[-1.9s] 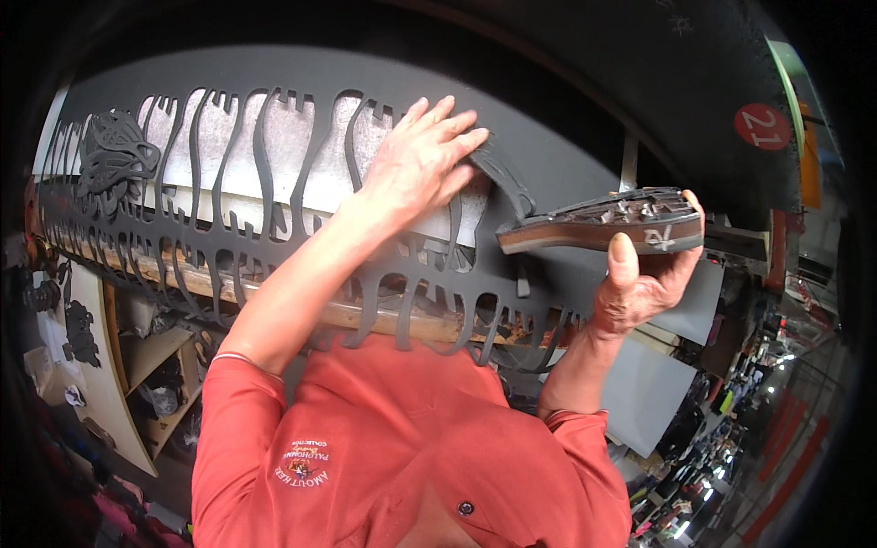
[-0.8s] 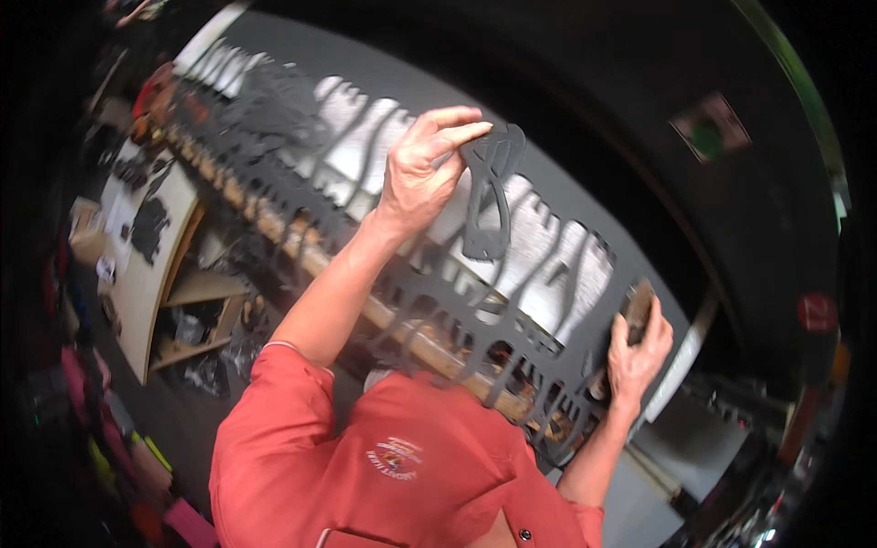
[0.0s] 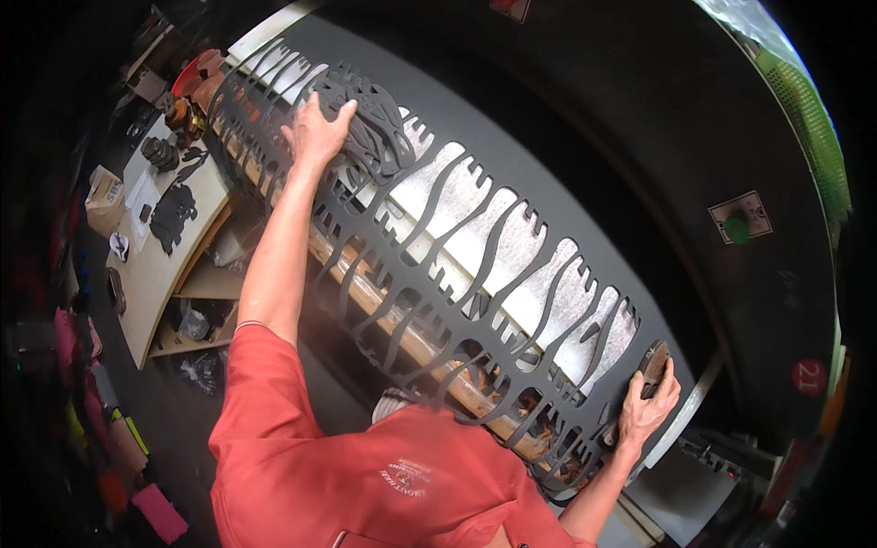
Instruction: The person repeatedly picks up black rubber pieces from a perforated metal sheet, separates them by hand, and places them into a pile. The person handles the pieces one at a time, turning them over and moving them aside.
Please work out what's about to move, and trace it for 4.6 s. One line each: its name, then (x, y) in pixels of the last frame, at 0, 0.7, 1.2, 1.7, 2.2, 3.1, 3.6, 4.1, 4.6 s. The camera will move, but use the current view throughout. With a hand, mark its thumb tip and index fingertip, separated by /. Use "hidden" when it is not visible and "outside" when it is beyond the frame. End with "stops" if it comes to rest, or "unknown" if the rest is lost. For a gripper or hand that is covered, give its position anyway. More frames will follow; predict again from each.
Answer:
metal cutting die: (650, 379) (641, 386) (638, 382) (638, 382) (647, 342) (635, 346) (635, 353) hidden hidden
large black perforated rubber sheet: (432, 260) (432, 260) (517, 321) (544, 323) (524, 331) (524, 331) (504, 302) (496, 295) (517, 326)
sliding press table with white cutting board: (418, 267) (418, 267) (418, 267) (418, 267) (418, 267) (418, 267) (476, 318) (473, 316) (490, 350)
left hand: (353, 104)/(309, 94) (539, 321)/(566, 282) (559, 390)/(561, 379) (598, 355)/(582, 342) (574, 409)/(600, 393) (566, 357)/(584, 349) (507, 398)/(506, 399) (513, 388)/(507, 388) (534, 419)/(539, 410)
right hand: (641, 379)/(670, 360) (641, 379)/(680, 360) (647, 432)/(668, 420) (666, 420)/(668, 423) (624, 344)/(664, 328) (603, 385)/(649, 362) (621, 386)/(651, 373) (637, 337)/(649, 326) (552, 426)/(556, 424)

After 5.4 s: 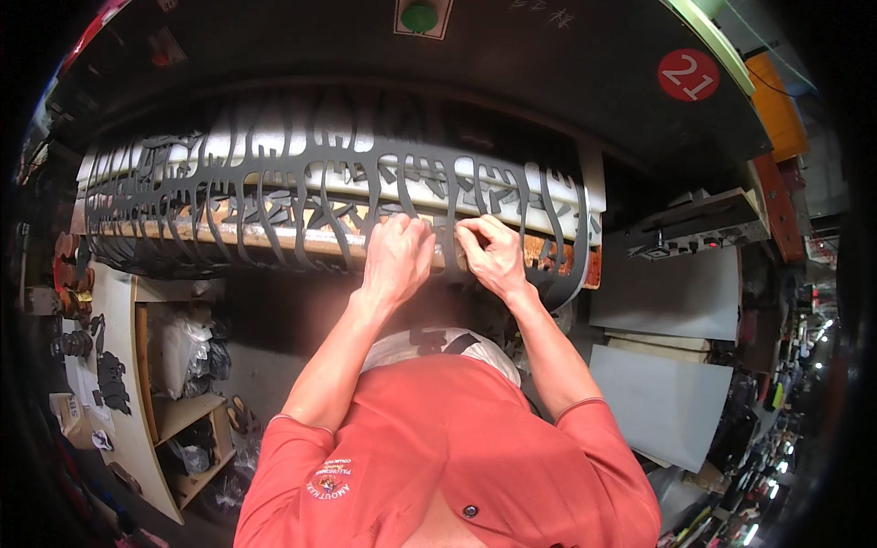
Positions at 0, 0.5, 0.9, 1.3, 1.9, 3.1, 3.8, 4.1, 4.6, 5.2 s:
metal cutting die: hidden (458, 115) (486, 102) (644, 104) (533, 120) (516, 124) (513, 142) (513, 135) (491, 112) (493, 112)
black rubber cut-out piece: hidden hidden (487, 127) (658, 116) (518, 144) (400, 128) (205, 123) (204, 149) (197, 141) (197, 141)
large black perforated rubber sheet: (336, 158) (356, 184) stops
sliding press table with white cutting board: (336, 199) (352, 215) stops
left hand: (428, 240)/(422, 237) (429, 135)/(437, 122) (450, 135)/(449, 110) (449, 136)/(449, 116) (515, 175)/(502, 106) (368, 79)/(382, 97) (197, 95)/(192, 98) (213, 89)/(194, 85) (460, 104)/(459, 79) (459, 112)/(470, 84)
right hand: (464, 228)/(463, 223) (443, 144)/(457, 109) (507, 112)/(497, 100) (672, 144)/(636, 104) (557, 139)/(530, 125) (486, 151)/(509, 121) (492, 178)/(531, 141) (523, 170)/(530, 125) (513, 116)/(508, 92) (487, 166)/(500, 112)

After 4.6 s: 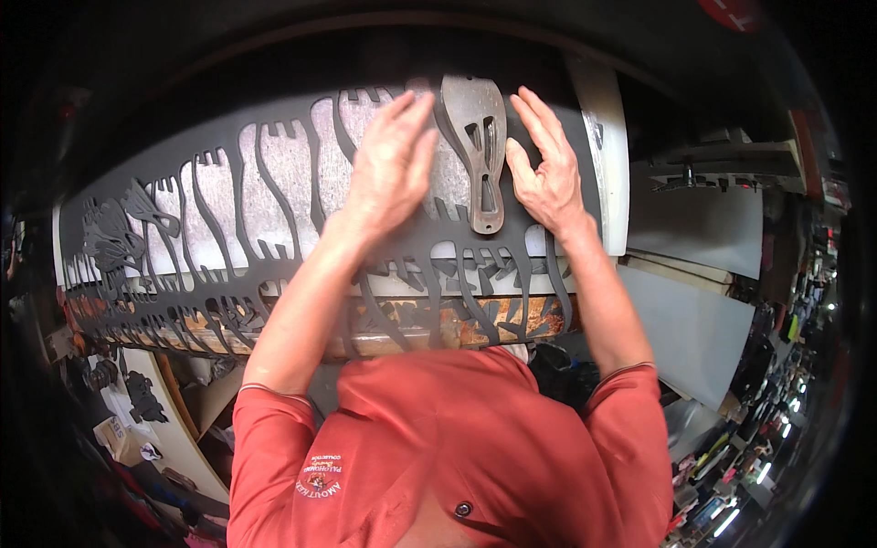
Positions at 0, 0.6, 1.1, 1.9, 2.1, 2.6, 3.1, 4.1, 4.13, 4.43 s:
metal cutting die: (478, 144) (481, 145) (485, 138) hidden hidden hidden hidden (478, 147) (478, 147) (544, 158)
large black perforated rubber sheet: (322, 249) (322, 249) (322, 249) (299, 249) (299, 248) (315, 261) (307, 215) (314, 248) stops
sliding press table with white cutting board: (329, 284) (329, 284) (329, 284) (306, 283) (306, 286) (323, 293) (317, 271) (319, 279) stops
left hand: (430, 135)/(426, 93) (432, 142)/(445, 98) (412, 140)/(415, 92) (383, 296)/(379, 293) (378, 294)/(375, 290) (392, 305)/(386, 296) (407, 309)/(404, 300) (407, 99)/(408, 72) (408, 100)/(408, 76) (413, 100)/(411, 79)
right hand: (513, 143)/(506, 104) (474, 224)/(493, 145) (480, 219)/(508, 156) (444, 218)/(441, 203) (275, 207)/(253, 169) (450, 311)/(447, 307) (447, 307)/(444, 303) (440, 116)/(477, 79) (443, 114)/(478, 76) (519, 168)/(570, 102)

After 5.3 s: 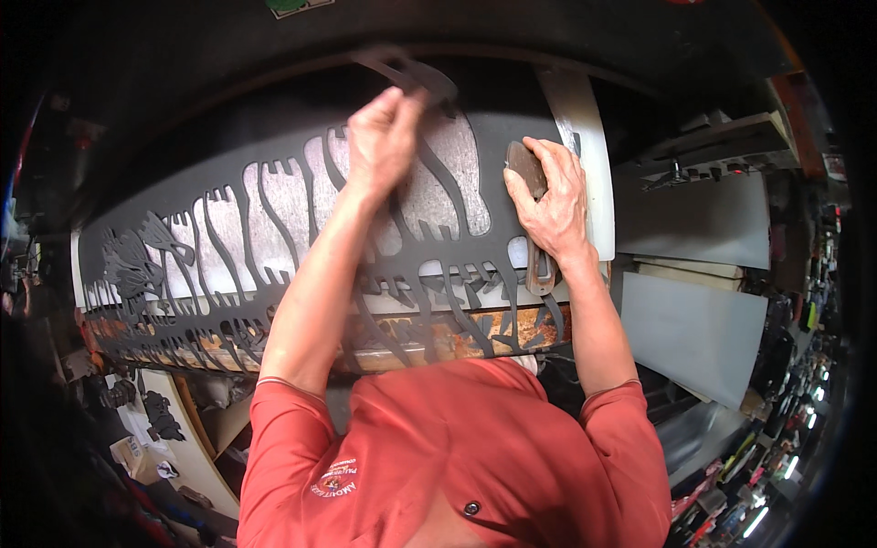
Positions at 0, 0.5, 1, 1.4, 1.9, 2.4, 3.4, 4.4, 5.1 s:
metal cutting die: (532, 212) (531, 207) (548, 193) (531, 194) (517, 170) (504, 164) (517, 169) hidden hidden
black rubber cut-out piece: (408, 75) (219, 107) (154, 223) (168, 233) (167, 257) stops
large black perforated rubber sheet: (329, 274) (329, 274) (329, 274) (329, 274) (329, 274) (329, 274) (333, 256) (317, 224) (325, 256)
sliding press table with white cutting board: (336, 301) (336, 301) (336, 301) (336, 301) (336, 301) (336, 301) (337, 290) (333, 277) (345, 304)
left hand: (417, 102)/(423, 104) (233, 114)/(243, 94) (153, 237)/(150, 194) (179, 214)/(176, 188) (379, 170)/(385, 147) (378, 172)/(383, 151) (383, 339)/(384, 332) (378, 306)/(374, 303) (383, 303)/(375, 301)
right hand: (511, 177)/(529, 143) (514, 177)/(529, 145) (524, 178)/(547, 143) (522, 216)/(539, 151) (523, 201)/(528, 158) (491, 214)/(514, 157) (501, 208)/(539, 161) (425, 301)/(424, 295) (467, 319)/(468, 314)

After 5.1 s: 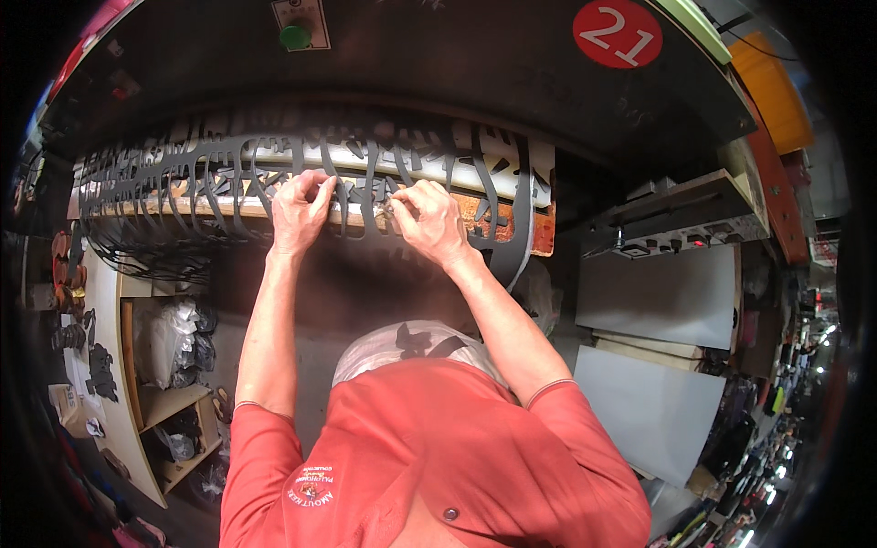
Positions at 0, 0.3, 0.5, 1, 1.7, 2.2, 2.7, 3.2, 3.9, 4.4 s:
metal cutting die: hidden hidden (481, 102) (476, 104) (532, 96) (509, 117) (499, 124) (494, 126) (530, 136) (521, 133)
black rubber cut-out piece: hidden hidden hidden hidden (524, 79) (499, 95) (491, 111) (475, 128) (344, 125) (416, 131)
large black perforated rubber sheet: (302, 148) (303, 137) (309, 139) (319, 184) stops
sliding press table with white cutting board: (302, 178) (302, 169) (306, 170) (314, 203) stops
left hand: (333, 178)/(327, 179) (335, 185)/(328, 188) (340, 196)/(333, 199) (366, 160)/(379, 147) (473, 153)/(472, 122) (522, 162)/(508, 110) (496, 145)/(493, 117) (458, 126)/(474, 124) (315, 77)/(332, 86) (380, 105)/(408, 113)
right hand: (398, 206)/(400, 202) (405, 211)/(405, 205) (417, 205)/(415, 202) (459, 148)/(479, 110) (561, 98)/(531, 93) (532, 136)/(511, 125) (514, 137)/(495, 129) (508, 131)/(492, 119) (538, 166)/(538, 145) (445, 142)/(448, 137)

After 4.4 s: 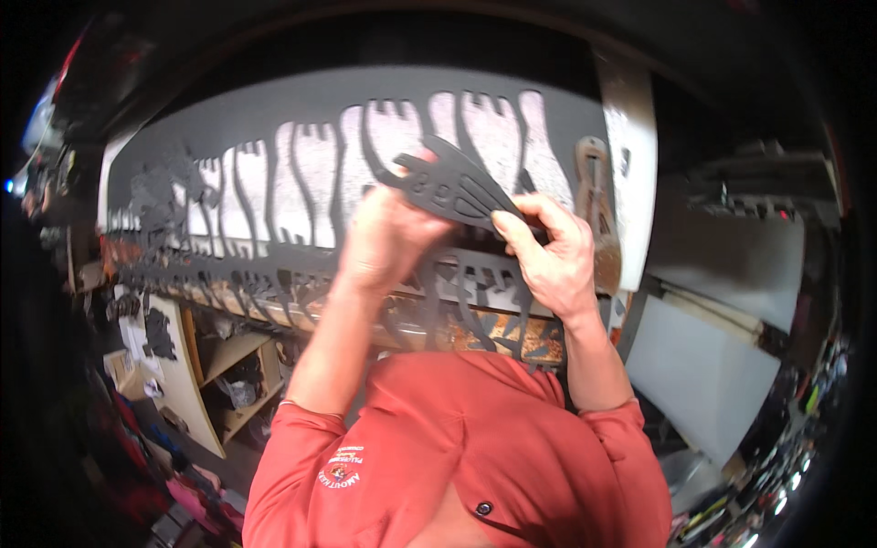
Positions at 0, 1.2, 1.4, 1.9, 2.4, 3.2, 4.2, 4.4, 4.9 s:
metal cutting die: (596, 212) (592, 196) (569, 142) (570, 144) (577, 138) (598, 174) hidden hidden hidden
black rubber cut-out piece: (459, 189) (186, 166) (186, 166) (186, 166) (186, 166) hidden hidden hidden hidden
large black perforated rubber sheet: (343, 253) (343, 253) (343, 253) (343, 253) (343, 253) (347, 224) (309, 211) (275, 217) (275, 217)
sliding press table with white cutting board: (343, 281) (343, 281) (343, 281) (343, 281) (343, 281) (344, 254) (316, 248) (285, 247) (285, 247)
left hand: (404, 176)/(444, 172) (306, 122)/(307, 102) (381, 117)/(385, 97) (521, 102)/(541, 68) (515, 86)/(528, 53) (410, 293)/(412, 287) (411, 282)/(409, 280) (424, 282)/(419, 274) (462, 282)/(448, 279)
right hand: (495, 222)/(500, 211) (620, 204)/(588, 175) (591, 172)/(556, 143) (572, 212)/(605, 163) (578, 208)/(606, 163) (583, 208)/(615, 186) (361, 228)/(358, 220) (450, 287)/(449, 282) (486, 259)/(488, 246)

